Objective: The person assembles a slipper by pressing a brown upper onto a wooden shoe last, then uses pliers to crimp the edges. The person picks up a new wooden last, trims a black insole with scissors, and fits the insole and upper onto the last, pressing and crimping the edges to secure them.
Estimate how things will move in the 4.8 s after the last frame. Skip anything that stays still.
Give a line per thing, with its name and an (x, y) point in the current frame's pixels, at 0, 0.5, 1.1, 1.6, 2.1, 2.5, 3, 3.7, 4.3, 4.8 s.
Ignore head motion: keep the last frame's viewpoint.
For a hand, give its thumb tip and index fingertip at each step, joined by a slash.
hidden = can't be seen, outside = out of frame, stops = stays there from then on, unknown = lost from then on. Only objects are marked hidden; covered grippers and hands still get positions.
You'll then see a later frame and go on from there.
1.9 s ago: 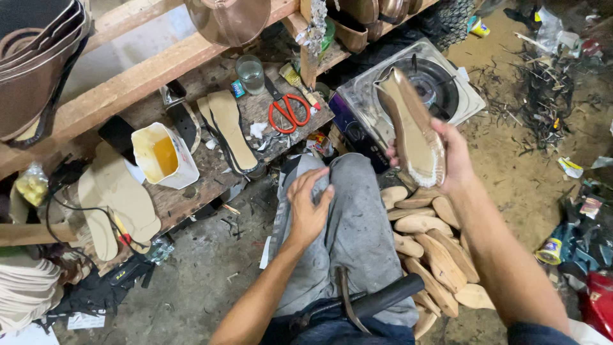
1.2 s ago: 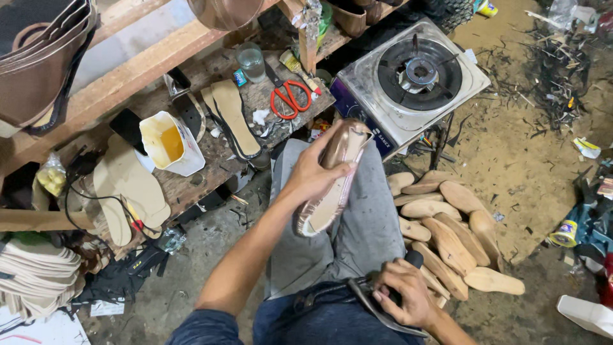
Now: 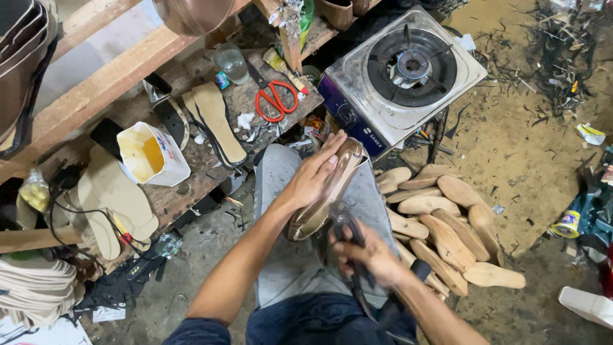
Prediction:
brown slipper on wooden last: (328, 189) (332, 198) (328, 198) (326, 195) (326, 197) (326, 196) (327, 198) (322, 204) stops
black metal pliers: (350, 244) (390, 171) (384, 179) (376, 174) (377, 174) (377, 173) (376, 174) (371, 179) (364, 198) (319, 282)
black-handled cobbler's hammer: (400, 295) (400, 295) (400, 295) (400, 295) (400, 295) (400, 295) (400, 295) (400, 295) (400, 295) (388, 302)
left hand: (336, 158)/(343, 133) (343, 165)/(354, 142) (341, 166)/(349, 141) (343, 168)/(345, 134) (341, 165)/(349, 137) (345, 161)/(351, 142) (344, 164)/(350, 141) (344, 161)/(345, 148) (343, 166)/(352, 153) (344, 193)/(320, 144)
right hand: (334, 249)/(343, 236) (388, 192)/(388, 180) (385, 189)/(386, 182) (385, 182)/(385, 174) (380, 184)/(386, 175) (378, 187)/(383, 176) (378, 187)/(383, 177) (362, 188)/(369, 180) (358, 211)/(365, 212) (401, 295)/(385, 262)

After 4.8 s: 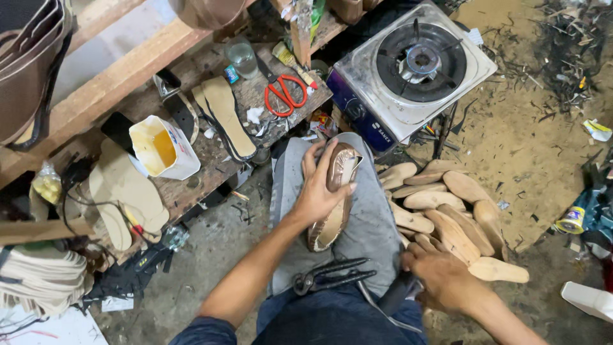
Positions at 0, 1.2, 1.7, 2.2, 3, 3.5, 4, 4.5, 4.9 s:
brown slipper on wooden last: (334, 198) (325, 193) (325, 194) (326, 194) (329, 195) (327, 194) (329, 204) (344, 165) (340, 166)
black-handled cobbler's hammer: (397, 294) (390, 193) (401, 214) (391, 192) (428, 199) (389, 193) (410, 227) (401, 178) (408, 172)
left hand: (353, 187)/(330, 139) (352, 187)/(349, 146) (349, 190)/(351, 148) (348, 188)/(349, 145) (355, 188)/(351, 144) (353, 189)/(351, 145) (355, 199)/(354, 149) (354, 182)/(368, 132) (351, 182)/(364, 132)
right hand: (408, 288)/(393, 255) (392, 202)/(402, 193) (388, 210)/(394, 195) (390, 207)/(400, 194) (400, 189)/(410, 182) (390, 207)/(402, 190) (398, 233)/(404, 222) (391, 189)/(403, 177) (395, 183)/(409, 173)

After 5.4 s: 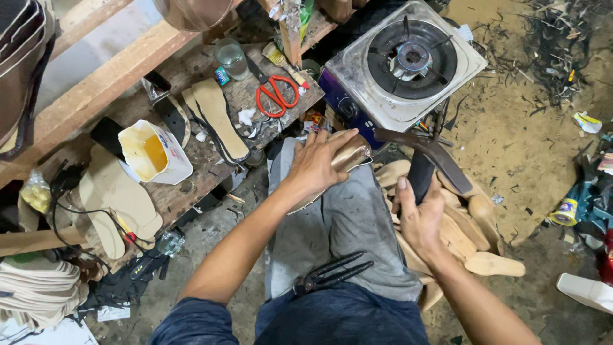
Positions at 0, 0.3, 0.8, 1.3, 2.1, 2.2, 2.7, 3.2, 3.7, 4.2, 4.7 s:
brown slipper on wooden last: (334, 169) (330, 172) (315, 150) (366, 208) (435, 40) (434, 41) (331, 198) (314, 168) (301, 163) (299, 175) (300, 177)
black metal pliers: (329, 274) (329, 274) (329, 274) (329, 274) (329, 274) (329, 274) (329, 274) (322, 284) (335, 223) (324, 220) (332, 212)
black-handled cobbler's hammer: (421, 170) (401, 178) (390, 296) (386, 300) stops
left hand: (345, 179)/(355, 130) (347, 178)/(352, 127) (333, 179)/(301, 111) (361, 205)/(344, 137) (306, 191)/(312, 177) (306, 192)/(313, 179) (322, 182)/(296, 132) (331, 189)/(307, 139) (292, 161)/(283, 130) (263, 135)/(290, 154) (268, 143)/(292, 155)
right hand: (398, 178)/(403, 178) (384, 184)/(382, 192) (400, 276)/(403, 265) (402, 241)/(348, 206) (444, 77)/(455, 27) (430, 81)/(455, 34) (374, 209)/(326, 201) (332, 291)/(323, 264) (339, 229)/(331, 218) (324, 232)/(308, 225) (320, 216)/(319, 217)

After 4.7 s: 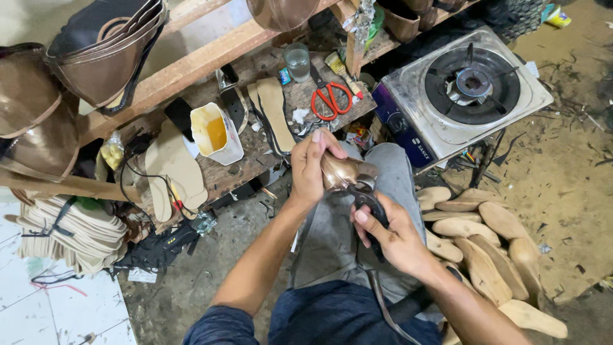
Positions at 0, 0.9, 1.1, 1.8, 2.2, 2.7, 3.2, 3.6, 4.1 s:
brown slipper on wooden last: (345, 173) (344, 178) (342, 181) (337, 182) (334, 183) (327, 187) (354, 178) (377, 173) (378, 168)
black metal pliers: (369, 213) (359, 205) (351, 208) (345, 214) (340, 217) (324, 222) (329, 286) stops
black-handled cobbler's hammer: (410, 306) (410, 306) (410, 306) (410, 306) (410, 306) (410, 306) (404, 303) (420, 262) (349, 178)
left hand: (323, 136)/(340, 153) (333, 189)/(344, 162) (334, 189)/(342, 166) (324, 197)/(333, 173) (318, 199)/(328, 175) (309, 204)/(316, 181) (307, 176)/(312, 159) (355, 184)/(332, 152) (353, 181)/(331, 155)
right hand: (356, 214)/(355, 216) (354, 220)/(367, 209) (346, 215)/(360, 207) (338, 229)/(346, 224) (331, 232)/(339, 228) (317, 240)/(323, 226) (415, 312)/(402, 271) (438, 284)/(428, 259) (359, 195)/(368, 185)

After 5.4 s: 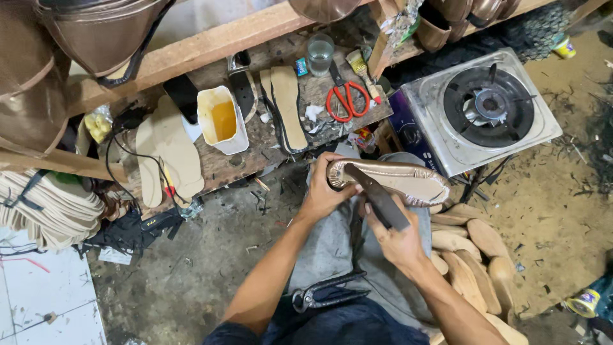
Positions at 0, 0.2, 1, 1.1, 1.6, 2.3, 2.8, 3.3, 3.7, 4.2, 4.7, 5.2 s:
brown slipper on wooden last: (388, 181) (389, 182) (388, 180) (388, 182) (387, 180) (372, 191) (381, 196) (371, 196) (368, 199) (390, 187) (387, 185) (395, 181)
black-handled cobbler's hammer: (385, 205) (391, 215) (390, 213) (391, 225) (394, 207) (448, 229) outside (436, 239) (424, 236) (478, 247) (467, 238) (463, 237)
left hand: (361, 187)/(342, 160) (360, 189)/(340, 160) (358, 187)/(341, 159) (360, 186)/(341, 161) (359, 186)/(339, 160) (382, 177)/(339, 148) (397, 216)/(400, 170) (388, 215)/(391, 170) (389, 219)/(387, 169) (388, 206)/(423, 170) (387, 207)/(422, 171) (393, 203)/(420, 164)
right hand: (367, 212)/(375, 208) (377, 211)/(384, 201) (370, 213)/(376, 199) (371, 211)/(373, 200) (376, 212)/(384, 210) (424, 224)/(422, 216) (541, 342)/(538, 298) (414, 243)/(419, 237) (405, 237)/(412, 235) (454, 253)/(460, 250) (436, 233)/(444, 224) (439, 238)/(434, 247)

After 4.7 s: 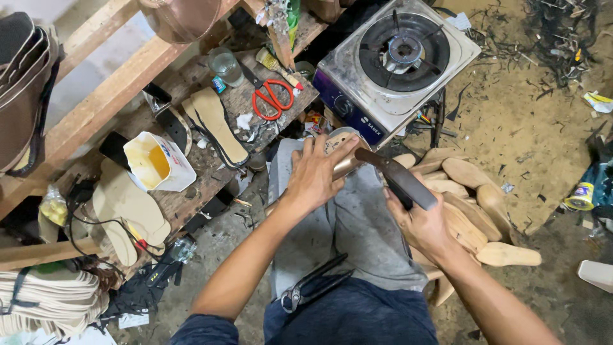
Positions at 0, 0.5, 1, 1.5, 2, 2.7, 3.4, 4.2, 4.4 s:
brown slipper on wooden last: (330, 163) (336, 157) (322, 168) (330, 202) (323, 199) (264, 152) (275, 163) (248, 176) (253, 169)
black metal pliers: (313, 285) (313, 285) (313, 285) (313, 285) (313, 285) (310, 296) (307, 230) (305, 94) (279, 88)
black-handled cobbler's hammer: (402, 187) (411, 186) (391, 277) stops
left hand: (339, 184)/(355, 138) (343, 178)/(351, 132) (333, 193)/(305, 126) (328, 217)/(304, 156) (290, 179)/(333, 165) (263, 144)/(255, 134) (289, 163)/(271, 141) (239, 166)/(229, 159) (249, 158)/(237, 152)
right hand: (383, 191)/(389, 180) (395, 194)/(397, 203) (371, 232)/(382, 196) (325, 240)/(334, 159) (315, 291)/(320, 246) (322, 303)/(308, 272) (315, 233)/(306, 229) (314, 113)/(314, 100) (289, 108)/(289, 89)

